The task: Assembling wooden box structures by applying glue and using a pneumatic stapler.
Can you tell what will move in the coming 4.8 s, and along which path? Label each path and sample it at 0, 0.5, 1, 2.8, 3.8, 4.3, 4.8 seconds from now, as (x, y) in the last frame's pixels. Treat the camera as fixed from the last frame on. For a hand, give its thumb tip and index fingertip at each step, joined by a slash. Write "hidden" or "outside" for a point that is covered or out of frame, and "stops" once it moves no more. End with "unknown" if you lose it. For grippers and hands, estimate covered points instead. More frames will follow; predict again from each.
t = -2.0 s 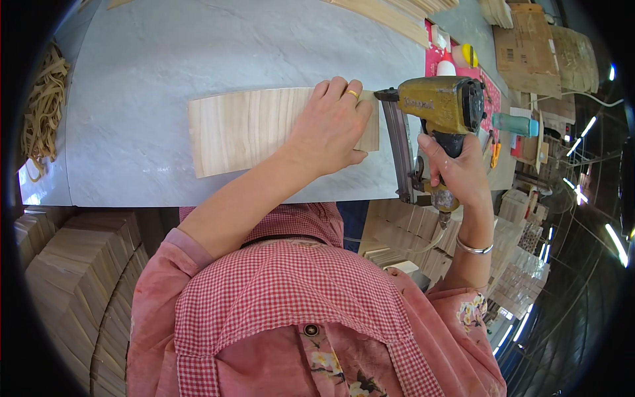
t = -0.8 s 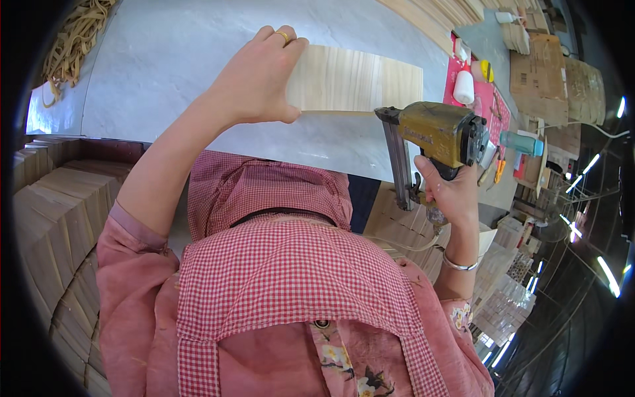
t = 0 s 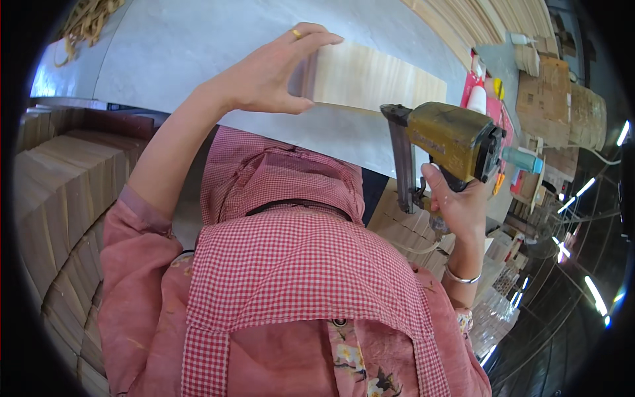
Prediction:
yellow pneumatic stapler: (442, 154) (394, 145) (391, 147) (402, 58) (455, 92) (455, 89) (492, 141)
wooden box with bottom panel: (369, 81) (364, 80) (363, 76) (343, 76) (376, 88) (374, 90) (380, 63)
left hand: (299, 98)/(336, 41) (307, 102)/(340, 46) (308, 104)/(336, 34) (245, 88)/(244, 45) (368, 110)/(379, 80) (367, 112)/(375, 80) (367, 85)/(374, 42)
right hand: (427, 163)/(435, 162) (380, 165)/(392, 146) (372, 163)/(385, 159) (393, 82)/(410, 77) (447, 107)/(451, 108) (445, 103)/(450, 107) (482, 148)/(483, 148)

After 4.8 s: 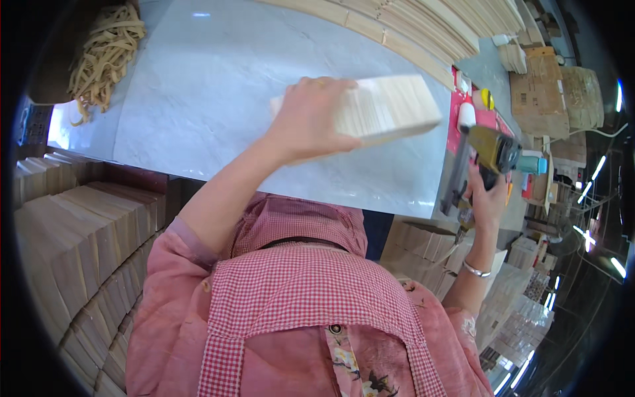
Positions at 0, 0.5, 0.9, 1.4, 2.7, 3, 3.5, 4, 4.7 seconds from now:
yellow pneumatic stapler: (481, 161) (456, 184) (464, 189) stops
wooden box with bottom panel: (357, 111) (248, 88) (248, 90) (243, 84) hidden hidden hidden hidden hidden
grooved wooden strip that folds into a frame: (367, 28) (367, 28) (367, 28) (367, 28) (367, 28) (367, 28) (367, 28) (367, 28) (355, 50)
left hand: (349, 135)/(349, 92) (201, 147)/(195, 125) (247, 159)/(238, 126) (221, 146)/(223, 146) unknown
right hand: (472, 170)/(476, 169) (453, 194)/(468, 185) (430, 173)/(441, 162) (276, 130)/(281, 118) (305, 147)/(300, 136) (306, 146)/(303, 136) (313, 154)/(309, 143) (391, 78)/(399, 61) (433, 125)/(437, 101)

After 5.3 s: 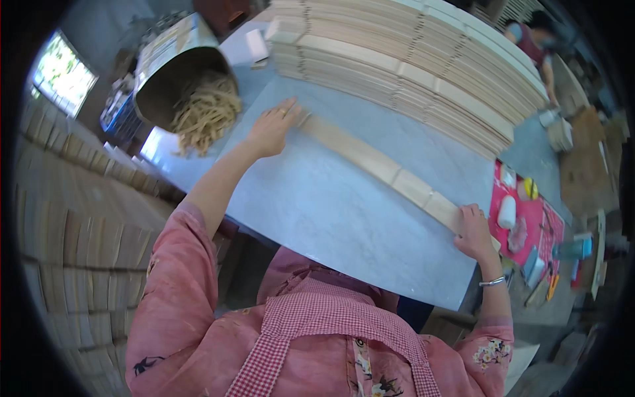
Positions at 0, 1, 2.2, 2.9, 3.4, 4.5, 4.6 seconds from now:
grooved wooden strip that folds into a frame: (385, 171) (370, 191) (361, 196) (353, 192) (354, 187) stops
left hand: (271, 133)/(289, 112) (225, 156)/(230, 148) (310, 177)/(308, 161) (315, 191)/(311, 166) (299, 223)/(304, 170) (291, 222)/(295, 168) (291, 222)/(294, 167)
right hand: (457, 229)/(456, 209) (437, 214)/(441, 209) (368, 226)/(378, 219) (359, 212)/(371, 208) (397, 211)/(413, 179) (409, 204)/(410, 157) (410, 206)/(409, 158)

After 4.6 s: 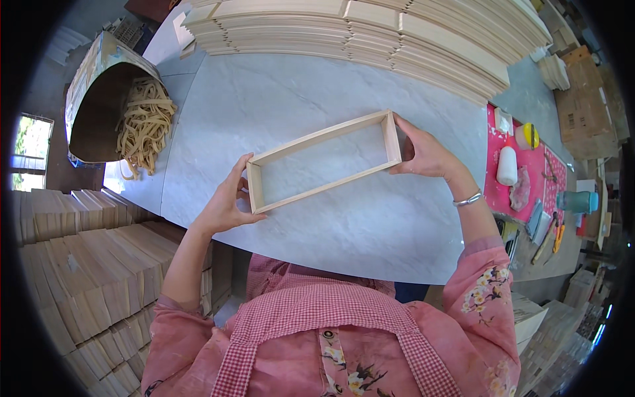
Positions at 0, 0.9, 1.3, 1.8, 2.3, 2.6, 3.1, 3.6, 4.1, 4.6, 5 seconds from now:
grooved wooden strip that folds into a frame: (325, 161) (361, 212) (375, 200) (382, 187) (372, 191) stops
left hand: (261, 217)/(251, 154) (304, 224)/(313, 169) (322, 206)/(334, 150) (147, 129)/(142, 127) (144, 96)/(149, 99) (132, 64)/(136, 63) (167, 83)/(172, 83) (204, 39)/(216, 59) (167, 104)/(164, 111) (227, 124)/(221, 123) (219, 134)/(214, 134)
right hand: (397, 176)/(391, 117) (429, 243)/(448, 189) (442, 227)/(457, 177) (447, 228)/(457, 182) (427, 236)/(447, 196) (422, 237)/(442, 204) (445, 249)/(455, 226) (428, 238)/(437, 213) (375, 251)/(371, 228) (365, 262)/(361, 239) (341, 260)/(336, 230)

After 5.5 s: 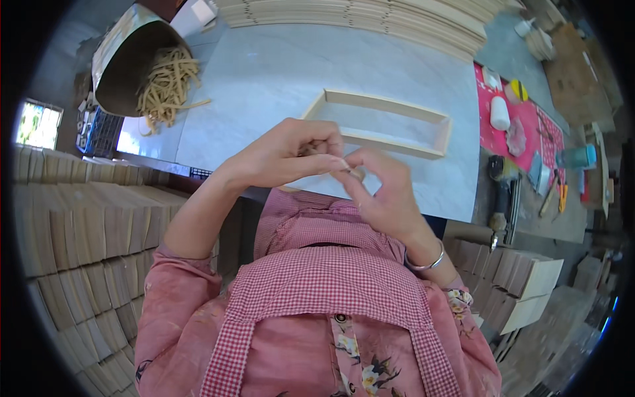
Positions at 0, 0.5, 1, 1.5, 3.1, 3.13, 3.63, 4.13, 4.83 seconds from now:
grooved wooden strip that folds into a frame: (379, 123) (379, 123) (379, 123) (379, 135) (372, 131) (370, 131) (380, 133) stops
tan rubber band: (342, 164) (369, 164) (380, 106) (382, 121) (371, 131) (371, 129) (386, 120) (377, 126) (370, 159)
left hand: (338, 172)/(327, 170) (305, 179)/(299, 158) (280, 146)/(294, 99) (301, 151)/(312, 110) (297, 153)/(297, 114) (298, 151)/(298, 112) (301, 151)/(309, 109) (302, 145)/(307, 113) (312, 146)/(295, 138)
right hand: (343, 181)/(343, 165) (403, 201)/(426, 193) (449, 167)/(470, 151) (440, 178)/(459, 157) (421, 177)/(450, 172) (424, 176)/(452, 171) (447, 167)/(468, 159) (430, 183)/(444, 160) (432, 182)/(444, 192)

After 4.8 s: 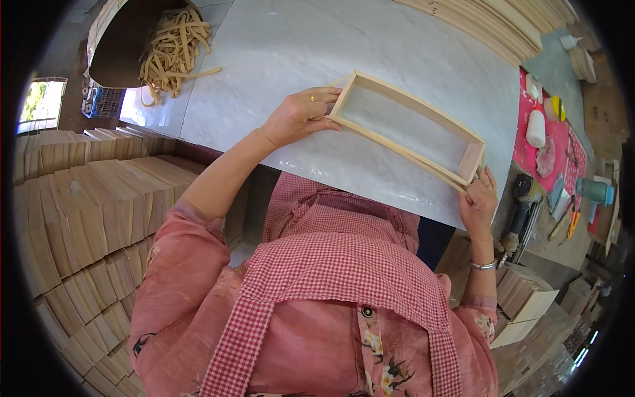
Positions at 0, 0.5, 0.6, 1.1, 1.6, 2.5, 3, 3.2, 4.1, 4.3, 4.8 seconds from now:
grooved wooden strip that folds into a frame: (409, 129) (406, 130) (406, 131) (410, 128) (398, 129) (397, 129) (397, 133) (397, 132) (396, 127) (396, 122) (397, 110)
tan rubber band: (399, 155) (396, 155) (395, 155) (401, 154) hidden hidden hidden hidden (389, 155) (388, 148) hidden
left hand: (335, 130)/(316, 120) (321, 117)/(331, 111) (323, 113)/(335, 107) (326, 107)/(327, 102) (317, 76)/(322, 97) (323, 145)/(320, 83) (319, 146)/(328, 84) (317, 145)/(330, 84) (315, 138)/(330, 81) (318, 132)/(330, 79) (453, 175)/(442, 156)
right hand: (457, 187)/(468, 200) (472, 178)/(477, 159) (472, 171)/(478, 151) (483, 161)/(485, 149) (478, 136)/(469, 138) (460, 184)/(480, 142) (451, 188)/(469, 132) (451, 186)/(469, 131) (451, 179)/(468, 125) (448, 177)/(469, 124) (443, 171)/(469, 123)

